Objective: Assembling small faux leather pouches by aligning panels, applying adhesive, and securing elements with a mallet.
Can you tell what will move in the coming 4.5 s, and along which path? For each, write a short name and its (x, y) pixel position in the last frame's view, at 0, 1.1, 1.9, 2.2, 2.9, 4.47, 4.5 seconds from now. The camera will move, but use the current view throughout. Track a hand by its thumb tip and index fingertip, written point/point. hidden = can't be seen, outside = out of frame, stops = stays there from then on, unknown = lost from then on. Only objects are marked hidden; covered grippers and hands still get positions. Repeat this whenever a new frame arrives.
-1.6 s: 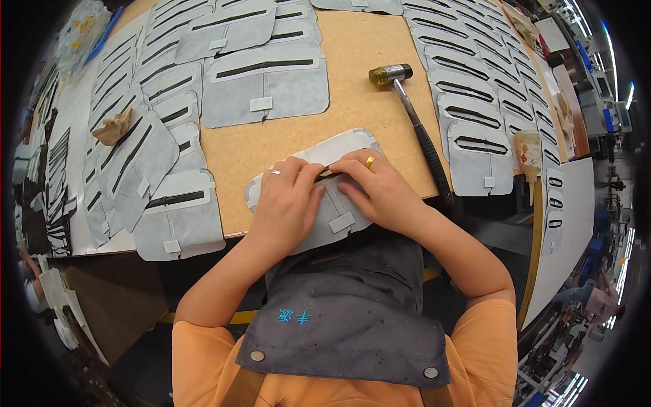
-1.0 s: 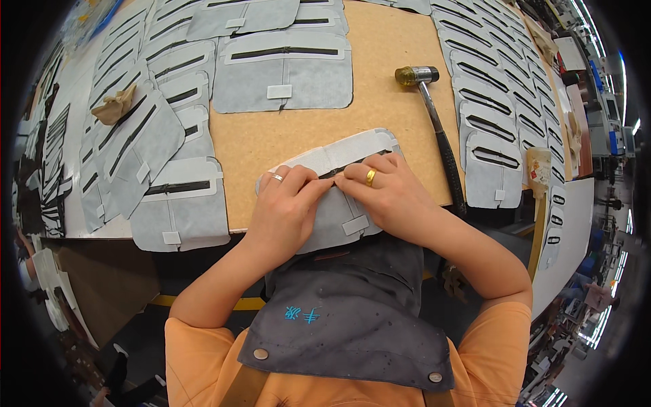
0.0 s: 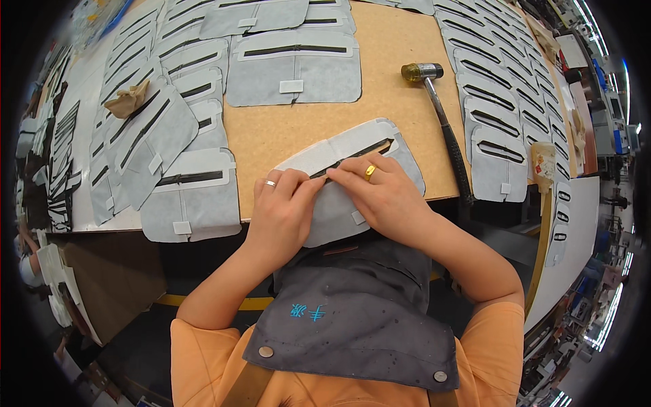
grey and black slotted pouch panel: (339, 188) (368, 130) (310, 163) (307, 163) (306, 167) (327, 149) (326, 149)
left hand: (311, 200)/(318, 181) (338, 146)/(327, 131) (294, 192)/(294, 184) (302, 209)/(311, 181) (315, 190)/(310, 168) (336, 175)/(354, 159) (332, 177)/(349, 161)
right hand: (352, 195)/(335, 172) (469, 156)/(467, 139) (341, 182)/(339, 172) (317, 173)/(322, 166) (387, 147)/(386, 137) (379, 174)/(373, 151) (380, 174)/(373, 152)

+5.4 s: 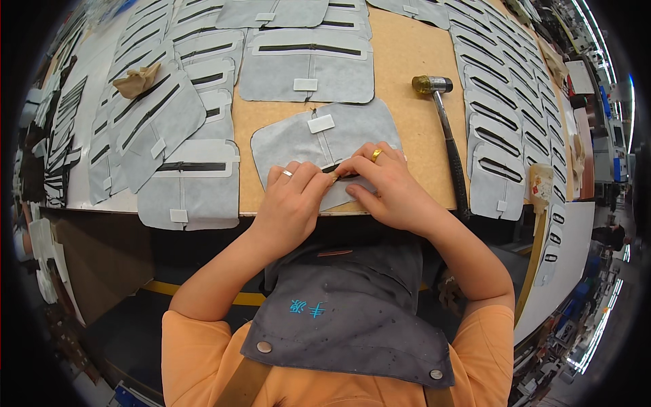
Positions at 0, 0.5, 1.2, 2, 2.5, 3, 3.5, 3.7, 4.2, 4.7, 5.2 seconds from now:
left hand: (321, 190)/(324, 185) (320, 191)/(330, 182) (315, 197)/(330, 182) (282, 215)/(285, 196) (292, 216)/(299, 201) (327, 218)/(339, 187) (326, 223)/(342, 190) (326, 224)/(342, 191) (323, 209)/(337, 182) (320, 207)/(334, 183) (316, 208)/(334, 184)
right hand: (353, 190)/(345, 176) (353, 191)/(346, 183) (352, 196)/(340, 168) (336, 213)/(313, 193) (384, 178)/(379, 167) (368, 185)/(361, 171) (365, 188)/(357, 174) (367, 193)/(355, 178) (366, 203)/(353, 183) (363, 210)/(354, 187) (366, 208)/(351, 182)

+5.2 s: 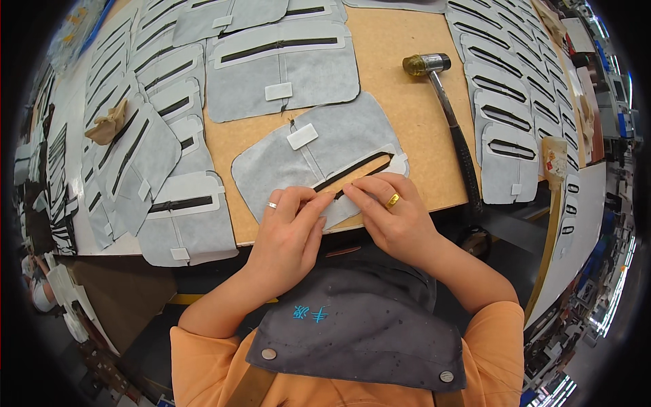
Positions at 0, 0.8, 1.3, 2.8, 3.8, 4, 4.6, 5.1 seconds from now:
grey and black slotted pouch panel: (318, 166) (338, 163) (344, 163) (340, 164) (343, 168) (343, 167) (340, 166) (339, 154)
mallet with yellow head and black handle: (453, 122) (458, 121) (463, 222) (418, 211) (450, 206) (435, 213) (403, 212) (439, 152)
left hand: (315, 221)/(330, 195) (339, 238)/(343, 211) (358, 236)/(365, 207) (357, 236)/(358, 208) (342, 215)/(356, 188) (334, 208)/(351, 178) (336, 206)/(339, 193) (310, 232)/(318, 224)
right hand: (369, 211)/(348, 189) (457, 139)/(467, 117) (448, 247)/(463, 212) (427, 238)/(419, 200) (447, 230)/(453, 193) (439, 236)/(440, 200) (410, 238)/(396, 206) (436, 182)/(447, 140)

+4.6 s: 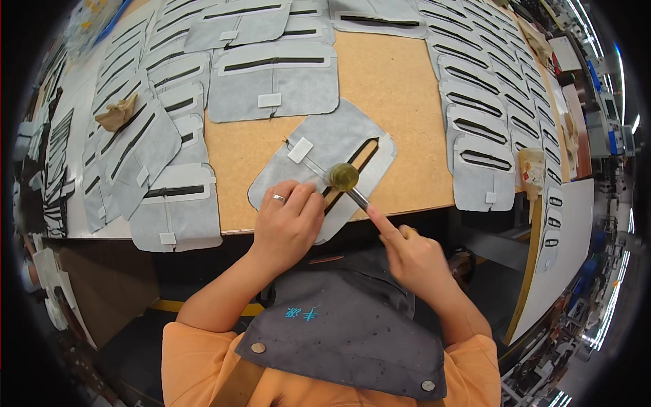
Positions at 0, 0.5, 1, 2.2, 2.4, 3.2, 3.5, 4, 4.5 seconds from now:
grey and black slotted pouch panel: (321, 171) (322, 160) (294, 165) (299, 158) (312, 139) (315, 173) stops
mallet with yellow head and black handle: (378, 217) (412, 161) (429, 130) stops
left hand: (316, 208)/(319, 195) (291, 231)/(298, 223) (211, 143)/(215, 141) (227, 130)/(228, 131) (213, 167)/(212, 163) (288, 235)/(299, 213) (293, 235)/(301, 213) (297, 234)/(303, 213) (291, 232)/(298, 208)
right hand: (385, 242)/(370, 208) (408, 188)/(417, 148) (368, 139)/(354, 145) (369, 140)/(367, 154) (418, 151)/(411, 135) (318, 207)/(315, 200) (318, 217)/(315, 204) (321, 206)/(314, 196) (334, 216)/(310, 209)

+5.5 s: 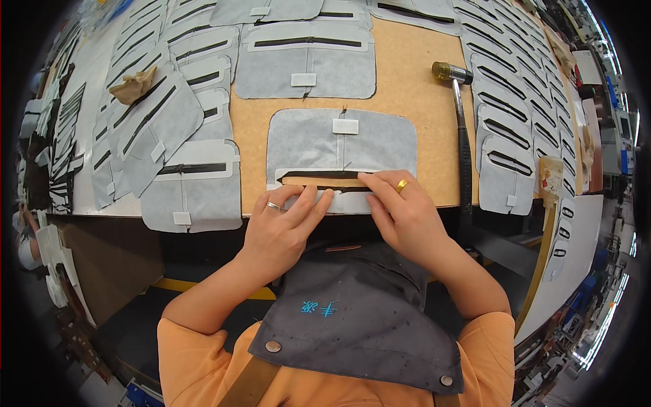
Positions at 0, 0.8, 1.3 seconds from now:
left hand: (304, 220)/(326, 191) (320, 233)/(335, 220) (325, 229)/(340, 210)
right hand: (372, 205)/(363, 178) (370, 214)/(355, 189) (376, 208)/(358, 184)

